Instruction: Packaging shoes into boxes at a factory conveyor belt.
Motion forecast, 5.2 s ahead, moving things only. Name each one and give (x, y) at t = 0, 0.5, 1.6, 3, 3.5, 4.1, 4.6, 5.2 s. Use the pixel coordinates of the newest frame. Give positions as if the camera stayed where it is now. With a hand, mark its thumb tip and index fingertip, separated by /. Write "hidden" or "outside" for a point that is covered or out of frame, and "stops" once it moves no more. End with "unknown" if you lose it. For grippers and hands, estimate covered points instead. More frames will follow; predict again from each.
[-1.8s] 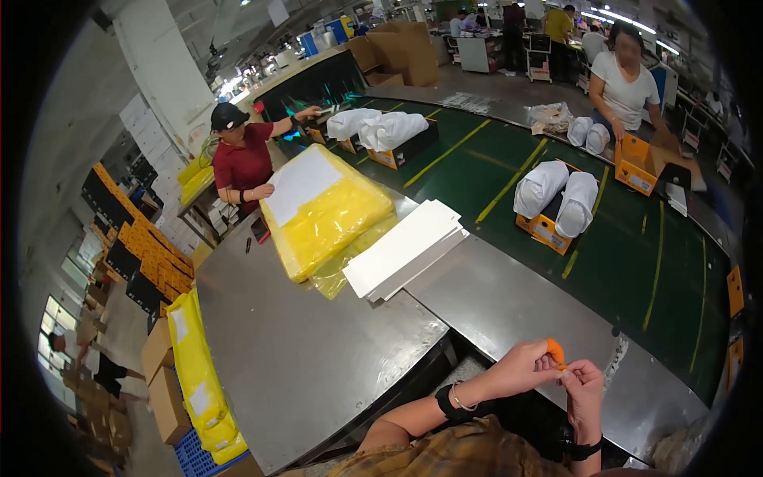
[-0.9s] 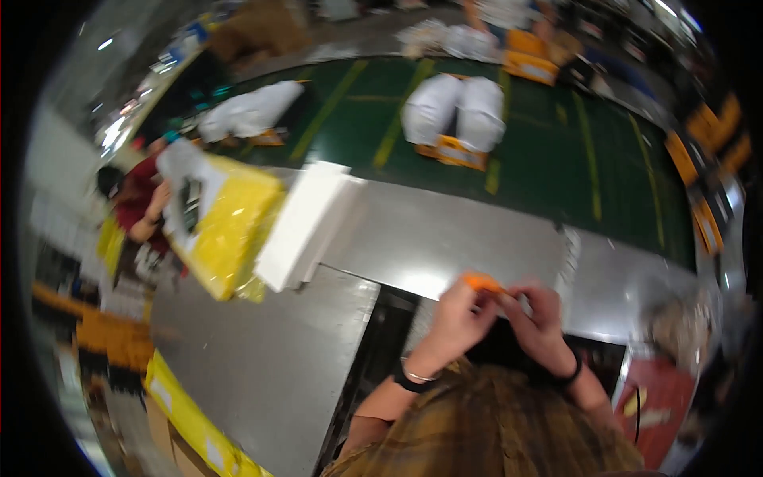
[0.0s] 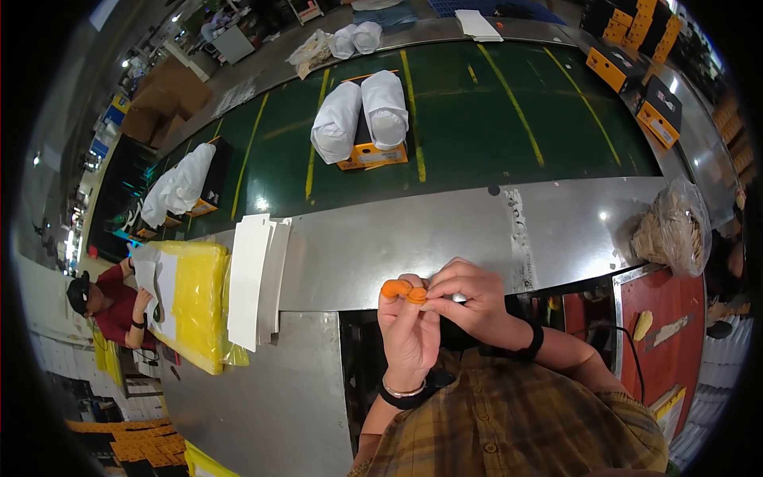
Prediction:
left hand: (417, 299)/(407, 287) (400, 293)/(392, 273) (443, 277)/(430, 274) (464, 284)/(449, 266) (484, 253)/(471, 211) (486, 210)/(480, 188) (480, 232)/(467, 203) (478, 252)/(463, 216)
right hand: (425, 306)/(431, 295) (421, 307)/(423, 300) (456, 284)/(454, 276) (469, 292)/(456, 284) (465, 279)/(454, 271) (495, 228)/(483, 207) (499, 241)/(495, 230) (502, 253)/(491, 239)

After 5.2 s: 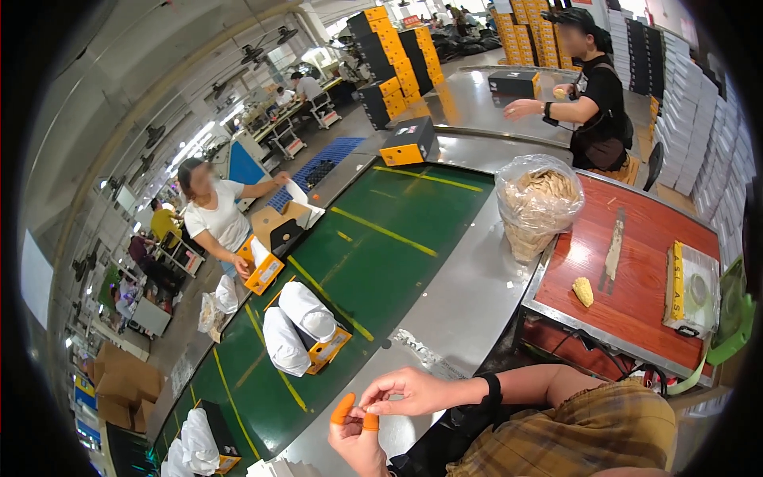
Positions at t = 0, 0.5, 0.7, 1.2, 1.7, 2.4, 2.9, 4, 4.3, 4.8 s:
black and orange shoe box: (320, 340) (320, 340) (320, 340) (320, 340) (320, 340) (320, 340) (326, 326) (348, 403) stops
shoe wrapped in white paper: (285, 342) (285, 342) (285, 342) (285, 342) (285, 342) (285, 342) (294, 325) (337, 425) (410, 354) (431, 338)
shoe wrapped in white paper: (308, 311) (308, 311) (308, 311) (308, 311) (308, 311) (308, 311) (320, 295) (361, 395) (436, 319) (458, 306)
left hand: (373, 409)/(348, 397) (413, 436)/(372, 398) (413, 437)/(371, 400) (410, 437)/(378, 406) (383, 425)/(353, 406) (344, 388)/(345, 375) (307, 356)/(328, 341) (341, 434)/(338, 424) (421, 359)/(406, 353) (317, 439)/(322, 434)
right hand: (373, 406)/(363, 403) (402, 438)/(404, 434) (402, 441)/(404, 431) (394, 446)/(396, 440) (377, 456)/(374, 452) (389, 432)/(380, 429) (416, 375)/(411, 375) (376, 389)/(372, 370) (454, 299)/(437, 289) (395, 403)/(379, 371)

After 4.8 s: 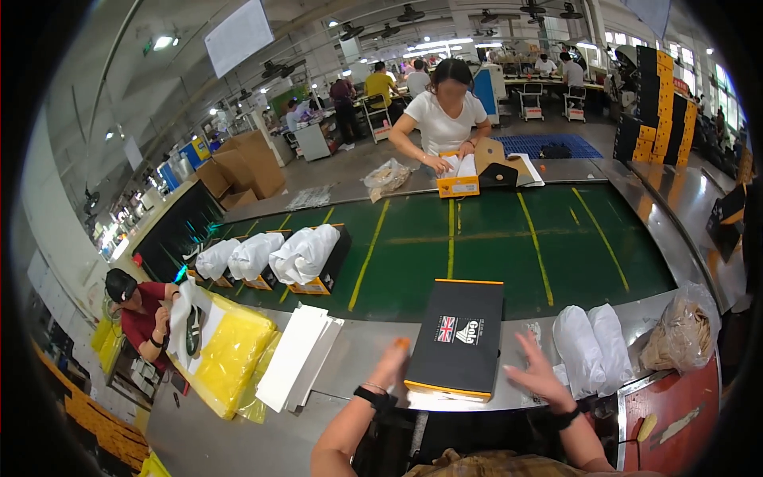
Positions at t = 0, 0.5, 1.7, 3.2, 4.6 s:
black and orange shoe box: (458, 339) (457, 347) (445, 249) (467, 356) (467, 356)
shoe wrapped in white paper: (578, 351) (578, 351) (578, 351) (568, 336) (456, 391)
white cardboard divider sheet: (291, 358) (291, 358) (291, 358) (291, 358) (274, 341)
left hand: (409, 338)/(413, 338) (411, 352)/(400, 331) (415, 274)/(415, 268) (430, 407)/(443, 420) (283, 350)/(278, 355)
right hand: (507, 369)/(518, 338) (496, 382)/(500, 355) (587, 304)/(588, 290) (574, 351)/(590, 316) (499, 410)/(482, 381)

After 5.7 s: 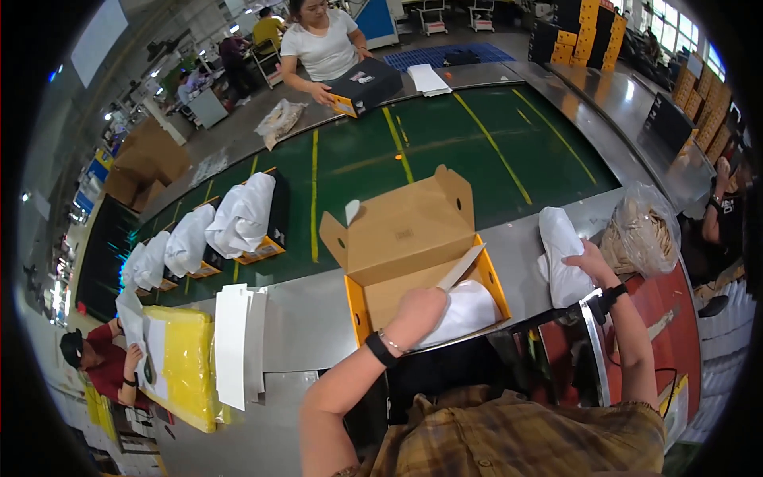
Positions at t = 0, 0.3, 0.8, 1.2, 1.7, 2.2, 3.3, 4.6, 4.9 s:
black and orange shoe box: (421, 284) (421, 284) (421, 284) (421, 284) (421, 284) (421, 284) (415, 286) (420, 317) (421, 315)
shoe wrapped in white paper: (564, 256) (573, 218) (401, 238) (417, 285) (409, 287) (409, 287) (409, 287) hidden hidden
white cardboard divider sheet: (457, 271) (448, 277) (420, 301) (443, 300) (443, 300) (443, 300) hidden hidden hidden
small brown desiccant packet: hidden hidden hidden hidden hidden (661, 232) (424, 295) hidden hidden
left hand: (436, 305)/(434, 307) (435, 304)/(428, 289) (385, 318)/(371, 246) (384, 324)/(403, 285) (393, 320)/(394, 292) (403, 310)/(397, 290) (318, 305)/(285, 284) (318, 346)/(317, 328) (342, 368)/(352, 350)
right hand: (565, 263)/(572, 240) (588, 232)/(578, 217) (432, 306)/(422, 269) (444, 326)/(437, 304) (655, 226)/(657, 225) (667, 241)/(668, 241) (486, 172)/(461, 167) (517, 291)/(511, 266) (530, 280)/(524, 258)

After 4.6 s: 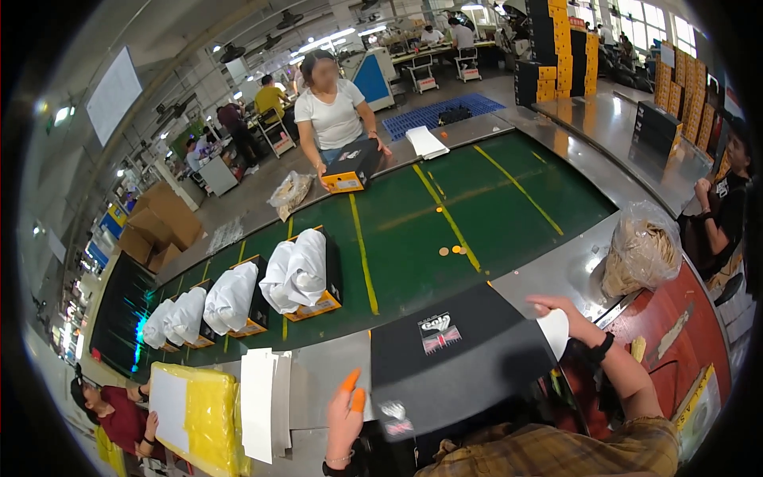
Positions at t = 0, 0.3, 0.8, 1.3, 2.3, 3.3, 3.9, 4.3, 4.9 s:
black and orange shoe box: (453, 358) (453, 358) (448, 361) (431, 326) (424, 326) (399, 334) (398, 331) (396, 338) (538, 221)
left hand: (362, 389)/(359, 374) (384, 410)/(393, 393) (387, 393)/(376, 377) (381, 367)/(361, 343) (347, 349)/(340, 360) (348, 373)/(347, 356) (355, 379)/(346, 359) (359, 389)/(348, 371) (332, 374)/(333, 359)
right hand: (538, 321)/(530, 300) (548, 310)/(541, 292) (502, 342)/(502, 309) (522, 266)/(486, 251) (486, 272)/(477, 259) (430, 354)/(393, 308) (426, 356)/(391, 314) (427, 365)/(392, 323) (587, 224)/(565, 196)

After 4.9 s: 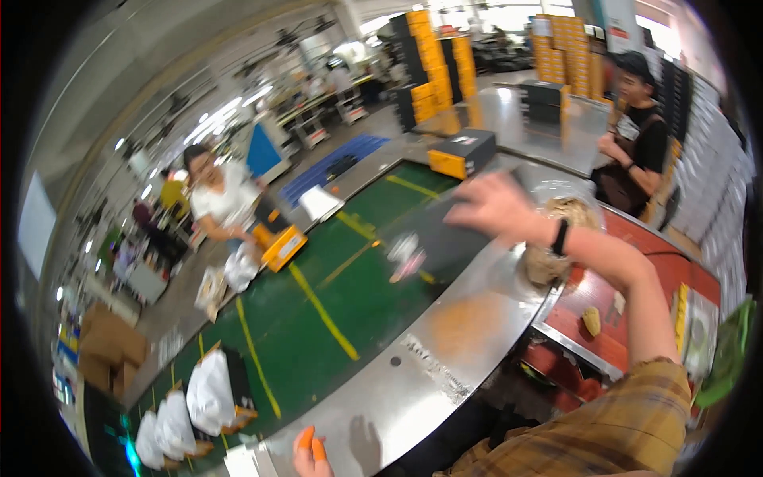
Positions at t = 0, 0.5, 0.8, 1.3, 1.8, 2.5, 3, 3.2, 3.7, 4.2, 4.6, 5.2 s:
black and orange shoe box: (451, 236) (518, 159) stops
black and orange shoe box: (235, 399) (235, 399) (235, 388) (231, 393) (254, 382) (319, 377) (366, 399) (366, 399) (366, 399) (360, 416) (356, 421) (341, 440)
pair of shoes wrapped in white paper: (211, 392) (211, 392) (216, 385) (212, 393) (229, 382) (338, 406) (351, 409) (377, 405) (463, 334) (471, 349) stops
left hand: (317, 440)/(312, 427) (219, 444)/(223, 440) (212, 419)/(226, 417) (214, 430)/(223, 423) (229, 411)/(238, 398) outside/(356, 474) (318, 436)/(310, 423) (353, 417)/(347, 403) (448, 407)/(449, 390) (329, 450)/(328, 441) (373, 459)/(343, 445) (359, 369)/(347, 347)
right hand: (486, 229)/(456, 215) (436, 386)/(416, 372) (413, 401)/(399, 389) (412, 412)/(397, 403) (402, 417)/(383, 407) (357, 425)/(361, 391) (358, 416)/(371, 386) (385, 395)/(390, 375) (461, 341)/(467, 312) (388, 431)/(373, 390) (412, 433)/(384, 404) (381, 331)/(346, 303)

